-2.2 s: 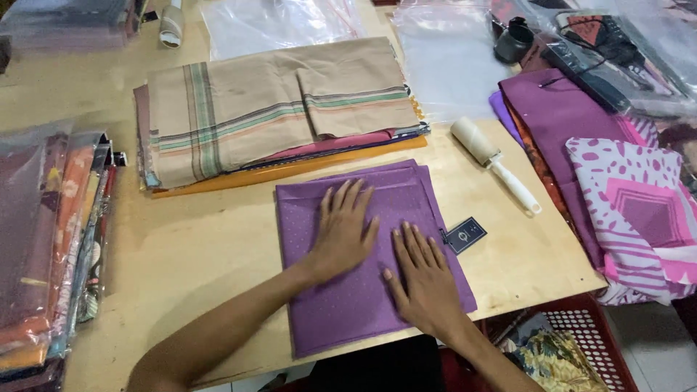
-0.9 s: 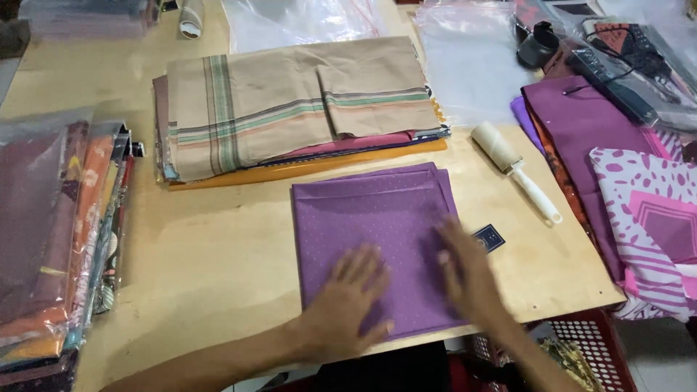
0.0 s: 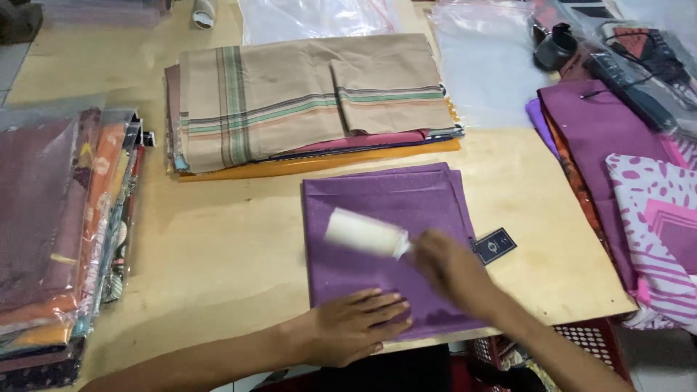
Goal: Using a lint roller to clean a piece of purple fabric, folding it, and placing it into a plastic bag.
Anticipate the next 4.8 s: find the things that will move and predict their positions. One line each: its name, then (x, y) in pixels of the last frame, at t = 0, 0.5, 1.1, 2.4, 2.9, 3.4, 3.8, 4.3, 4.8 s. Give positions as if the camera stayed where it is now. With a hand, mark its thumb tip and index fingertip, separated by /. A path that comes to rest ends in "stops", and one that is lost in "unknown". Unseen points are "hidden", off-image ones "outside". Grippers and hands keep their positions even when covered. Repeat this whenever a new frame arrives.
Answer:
white lint roller: (390, 243) (354, 205) (356, 262) (388, 211) (419, 209) (434, 223) (393, 253) (460, 240) (376, 311)
left hand: (383, 352)/(411, 323) (375, 346)/(404, 324) (375, 344)/(407, 324) (343, 238)/(330, 196) (345, 243)/(331, 197) (353, 261)/(337, 209) (358, 277)/(337, 214) (364, 288)/(351, 227) (369, 319)/(347, 233)
right hand: (420, 264)/(410, 247) (373, 211)/(366, 206) (385, 268)/(373, 251) (397, 240)/(403, 236) (422, 247)/(426, 242) (434, 257)/(437, 250) (398, 287)/(403, 278) (456, 274)/(465, 263) (387, 340)/(391, 324)

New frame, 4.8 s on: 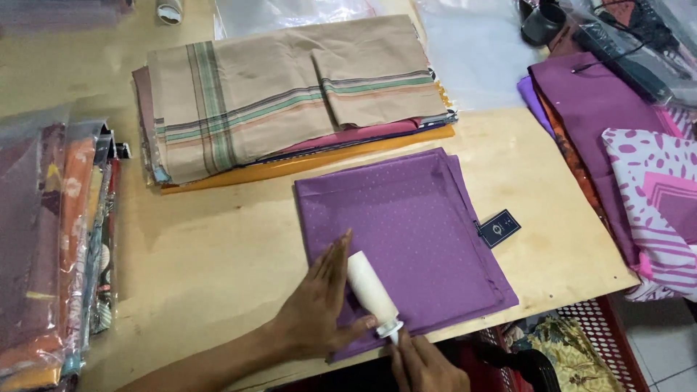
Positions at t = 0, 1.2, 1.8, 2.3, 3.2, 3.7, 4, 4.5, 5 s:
white lint roller: (384, 315) (475, 296) (394, 320) (415, 313) (387, 322) (491, 284) (439, 302) (490, 286) (409, 318)
left hand: (378, 324)/(348, 237) (380, 335)/(371, 255) (380, 317)/(374, 255) (387, 329)/(377, 261) (371, 327)/(364, 259) (376, 329)/(381, 267) (375, 329)/(371, 258) (375, 329)/(378, 264) (400, 323)/(380, 240)
right hand: (397, 342)/(400, 325) (474, 332)/(485, 316) (401, 353)/(399, 340) (421, 348)/(421, 338) (396, 347)/(404, 341) (487, 317)/(495, 308) (445, 336)/(455, 328) (485, 316)/(495, 314) (422, 351)/(424, 340)

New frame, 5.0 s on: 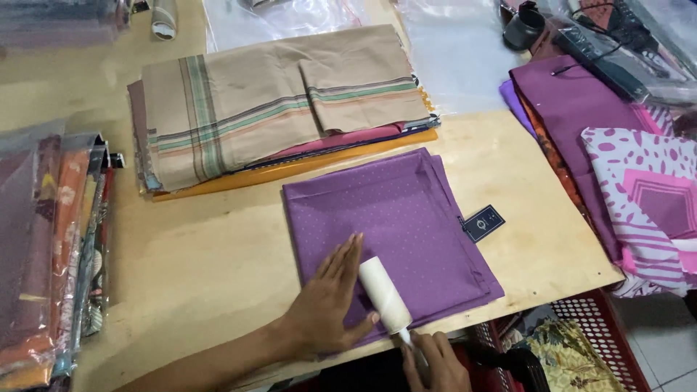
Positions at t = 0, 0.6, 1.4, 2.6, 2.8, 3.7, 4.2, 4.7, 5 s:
white lint roller: (395, 318) (426, 268) (459, 236) (398, 202) (336, 228) (342, 218) (424, 188) (336, 226) (392, 196)
left hand: (381, 320)/(359, 239) (367, 298)/(358, 239) (340, 274)/(327, 225) (322, 237)/(307, 196) (320, 236)/(304, 197) (316, 229)/(300, 194) (324, 235)/(303, 198) stops
right hand: (408, 350)/(411, 339) (429, 303)/(438, 293) (454, 260)/(465, 267) (399, 225)/(408, 234) (346, 249)/(356, 248) (351, 243)/(362, 244) (420, 212)/(429, 212) (348, 243)/(359, 246) (396, 224)/(405, 222)

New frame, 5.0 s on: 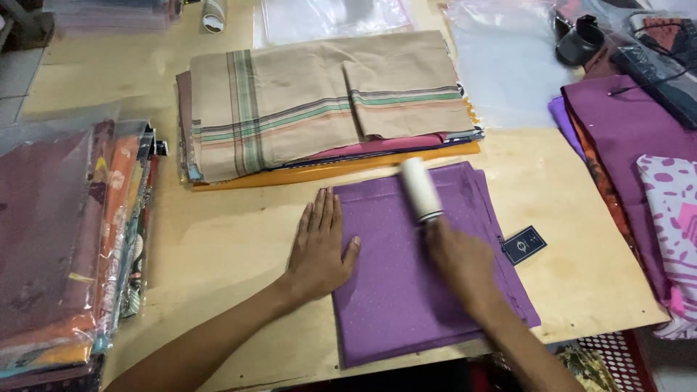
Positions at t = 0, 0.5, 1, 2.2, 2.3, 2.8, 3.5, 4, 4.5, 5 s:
white lint roller: (428, 208) (408, 220) (456, 204) (452, 222) (415, 239) (413, 248) (384, 267) (480, 235) (403, 266) (488, 243)
left hand: (358, 241)/(337, 201) (353, 244)/(338, 202) (353, 242)/(338, 196) (354, 244)/(337, 195) (357, 242)/(337, 193) (368, 253)/(357, 209) (366, 262)/(349, 209) (373, 267)/(365, 219) (372, 274)/(366, 221) (374, 274)/(368, 224)
right hand: (430, 237)/(438, 235) (414, 248)/(423, 250) (454, 225)/(468, 232) (449, 248)/(458, 256) (419, 267)/(429, 268) (413, 272)/(427, 275) (391, 292)/(404, 292) (477, 257)/(487, 266) (406, 293)/(417, 288) (485, 264)/(495, 272)

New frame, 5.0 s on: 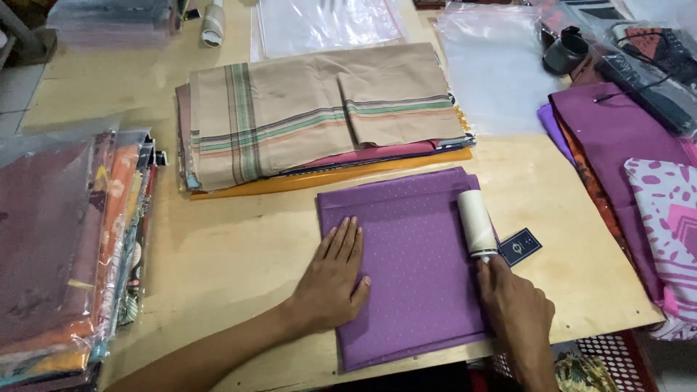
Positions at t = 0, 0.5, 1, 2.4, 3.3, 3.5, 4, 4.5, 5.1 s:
white lint roller: (481, 245) (409, 268) (457, 251) (478, 254) (507, 294) (505, 292) (473, 306) (440, 323) (518, 306)
left hand: (370, 278)/(363, 229) (370, 279)/(363, 230) (370, 279)/(363, 230) (370, 279)/(363, 229) (391, 324)/(387, 258) (392, 325)/(387, 258) (393, 331)/(385, 257) (396, 337)/(384, 253) (394, 351)/(389, 264)
right hand: (479, 266)/(490, 274) (412, 293)/(425, 295) (452, 275)/(461, 281) (475, 278)/(486, 285) (504, 316)/(514, 321) (498, 318)/(510, 330) (469, 330)/(481, 338) (444, 354)/(451, 344) (513, 330)/(524, 340)

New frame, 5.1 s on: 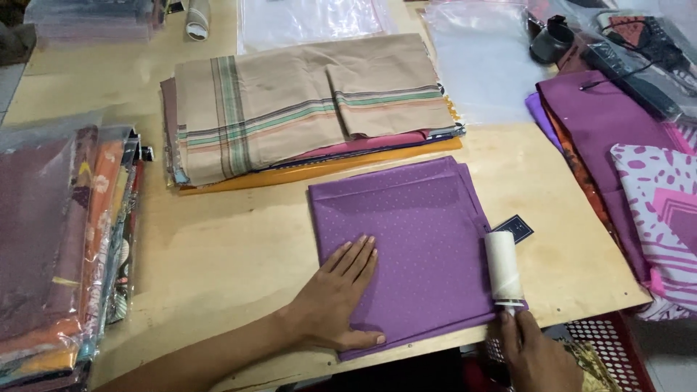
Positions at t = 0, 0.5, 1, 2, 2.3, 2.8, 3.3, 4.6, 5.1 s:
white lint roller: (506, 293) (411, 344) (500, 304) (430, 257) (447, 234) (425, 237) (463, 205) hidden (573, 190)
left hand: (385, 341)/(378, 253) (383, 353)/(382, 254) (384, 348)/(387, 262) (422, 350)/(444, 306) (433, 348)/(463, 317) (392, 260)/(382, 217) (385, 265)/(361, 212) (458, 76)/(450, 67) (438, 71)/(436, 56)
right hand: (502, 316)/(514, 326) (422, 366)/(424, 348) (491, 338)/(503, 341) (443, 285)/(448, 284) (459, 260)/(471, 273) (445, 275)/(445, 261) (467, 222)/(481, 234) (520, 90)/(529, 88) (513, 71)/(537, 75)

